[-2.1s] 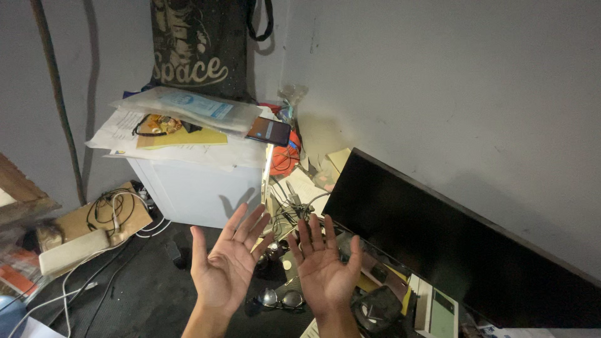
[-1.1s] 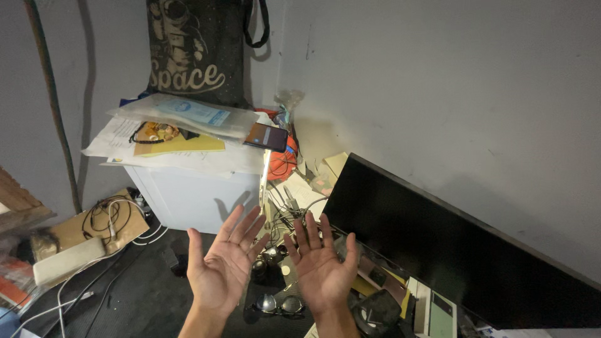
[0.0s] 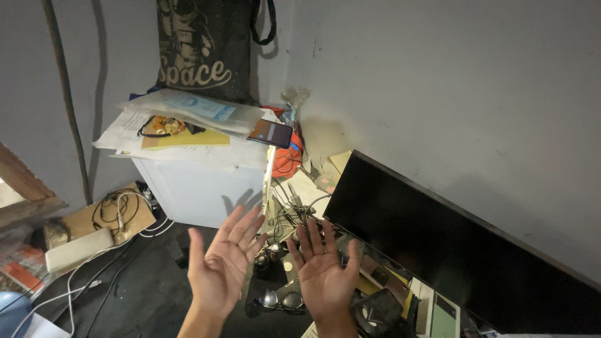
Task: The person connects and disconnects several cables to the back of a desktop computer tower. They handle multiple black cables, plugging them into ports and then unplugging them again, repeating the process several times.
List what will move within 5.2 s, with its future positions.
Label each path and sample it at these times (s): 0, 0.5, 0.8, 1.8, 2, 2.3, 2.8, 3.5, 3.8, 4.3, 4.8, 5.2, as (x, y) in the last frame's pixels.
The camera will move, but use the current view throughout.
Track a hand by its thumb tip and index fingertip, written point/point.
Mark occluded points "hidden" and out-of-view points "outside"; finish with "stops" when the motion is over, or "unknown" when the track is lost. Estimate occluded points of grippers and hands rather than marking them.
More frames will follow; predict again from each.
dark gray cable with ferrite bead: (297, 201) (297, 201) (297, 201) (297, 201) (309, 201) (312, 188) (303, 170) (323, 176) (315, 179) (310, 183) (310, 184) (306, 186)
left hand: (191, 229)/(244, 207) (263, 242)/(270, 211) (266, 245)/(265, 215) (274, 227)/(276, 223) (275, 224)/(276, 219) (281, 213)/(282, 209) (274, 202)/(274, 199) (262, 215)/(261, 211) (252, 205)/(253, 198) (264, 202)/(257, 192) (251, 202)/(243, 201) (248, 203)/(241, 206)
right hand: (355, 240)/(325, 224) (293, 254)/(279, 221) (275, 250)/(268, 226) (304, 230)/(306, 223) (305, 226)/(308, 220) (306, 217)/(307, 212) (292, 191)/(287, 196) (294, 197)/(291, 198) (284, 197)/(283, 200) (279, 198)/(279, 201) (278, 198)/(279, 201) (273, 199)/(271, 201)

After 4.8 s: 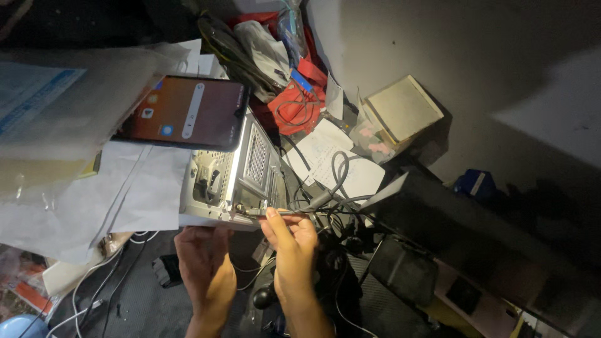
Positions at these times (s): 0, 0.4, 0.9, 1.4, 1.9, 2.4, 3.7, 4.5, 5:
thin black USB cable: hidden hidden hidden (306, 234) (290, 221) (291, 220) (283, 204) (278, 204) (293, 212)
left hand: (224, 230)/(208, 232) (225, 225)/(211, 234) (249, 242)/(242, 235) (258, 256)/(259, 244) (264, 242)/(262, 239) (275, 238)/(276, 241) (266, 226)/(268, 227) (265, 227)/(272, 223) (276, 227)/(279, 230)
right hand: (273, 213)/(277, 214) (266, 214)/(266, 213) (258, 251)/(260, 242) (302, 262)/(306, 251) (292, 246)/(285, 234) (288, 223)/(290, 225) (282, 203)/(279, 197) (277, 212)/(271, 200) (294, 219)/(295, 211)

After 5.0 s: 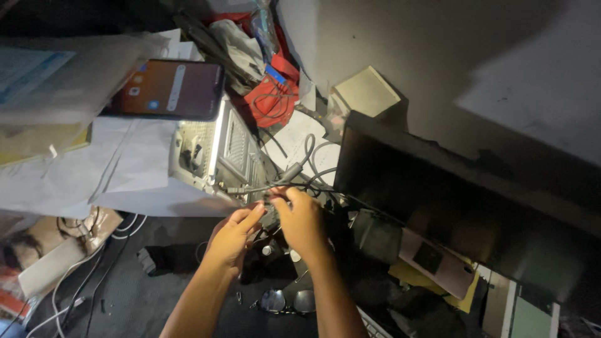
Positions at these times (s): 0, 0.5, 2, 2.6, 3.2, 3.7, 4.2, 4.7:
thin black USB cable: (272, 192) (273, 196) (261, 198) (263, 195) (266, 205) stops
left hand: (258, 209)/(261, 214) (241, 220)/(247, 222) (219, 214)/(218, 217) (224, 214)/(223, 213) (230, 239)/(228, 229) (240, 248)/(239, 236) (234, 246)/(231, 232) (230, 238)/(232, 230)
right hand: (273, 197)/(274, 191) (277, 203)/(277, 198) (261, 205)/(253, 199) (257, 202)/(254, 199) (269, 231)/(267, 221) (266, 245)/(265, 233) (255, 247)/(255, 236) (284, 217)/(282, 209)

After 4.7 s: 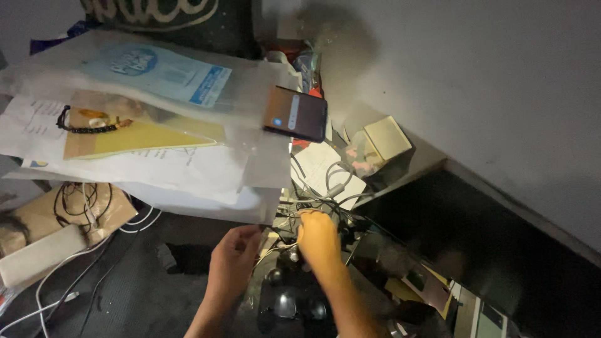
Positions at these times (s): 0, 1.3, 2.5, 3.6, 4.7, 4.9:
black cable with chunky plug: (306, 217) (305, 201) (298, 207) (299, 208) (295, 204) (297, 204)
left hand: (258, 238)/(255, 232) (263, 232)/(262, 226) (282, 222)/(281, 220) (278, 221)/(277, 218) (274, 222)/(272, 219) (274, 222)/(272, 218)
right hand: (303, 223)/(300, 216) (303, 212)/(302, 210) (299, 210)/(299, 206) (301, 210)/(301, 203) (299, 206)/(299, 206) (299, 204)/(299, 204)

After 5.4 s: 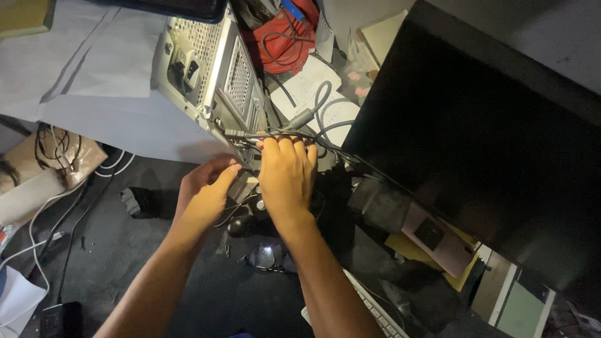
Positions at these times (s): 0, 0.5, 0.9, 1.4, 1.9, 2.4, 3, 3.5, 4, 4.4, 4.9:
black cable with chunky plug: (258, 145) (258, 147) (259, 146) (261, 149) (259, 173) (242, 202) (232, 191) (229, 187) (233, 188) (231, 184) (133, 170)
left hand: (235, 169)/(238, 165) (235, 169)/(237, 164) (197, 164)/(200, 161) (207, 165)/(209, 163) (249, 162)/(266, 173) (241, 185)/(249, 198) (234, 183)/(242, 198) (235, 186)/(243, 197) (238, 185)/(244, 201) (234, 187)/(240, 199) (123, 169)/(159, 170)
right hand: (260, 145)/(264, 146) (261, 148)/(264, 147) (263, 153)/(263, 143) (262, 151)/(259, 139) (256, 171)/(262, 163) (250, 145)/(246, 136) (247, 143)/(244, 137) (253, 150)/(244, 139) (255, 150)/(244, 139) (253, 165)/(254, 157) (149, 121)/(172, 66)

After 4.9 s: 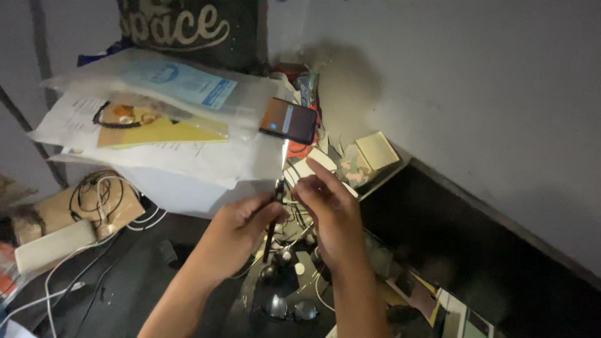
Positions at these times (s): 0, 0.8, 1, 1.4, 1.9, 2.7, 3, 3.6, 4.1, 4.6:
black cable with chunky plug: (275, 209) (241, 205) (223, 205) (227, 204) (312, 193) (314, 175) stops
left hand: (276, 208)/(284, 210) (222, 223)/(241, 215) (206, 228)/(222, 213) (215, 233)/(217, 210) (314, 205)/(310, 199) (314, 182)/(314, 176) (315, 179)/(314, 174) (312, 184)/(310, 176) (309, 184)/(313, 178) (314, 189)/(309, 177)
right hand: (303, 187)/(305, 162) (273, 192)/(268, 177) (253, 188)/(247, 174) (262, 194)/(261, 171) (321, 188)/(315, 180) (324, 167)/(316, 164) (327, 166)/(319, 165) (322, 169)/(314, 170) (323, 165)/(318, 160) (329, 160)/(328, 157)

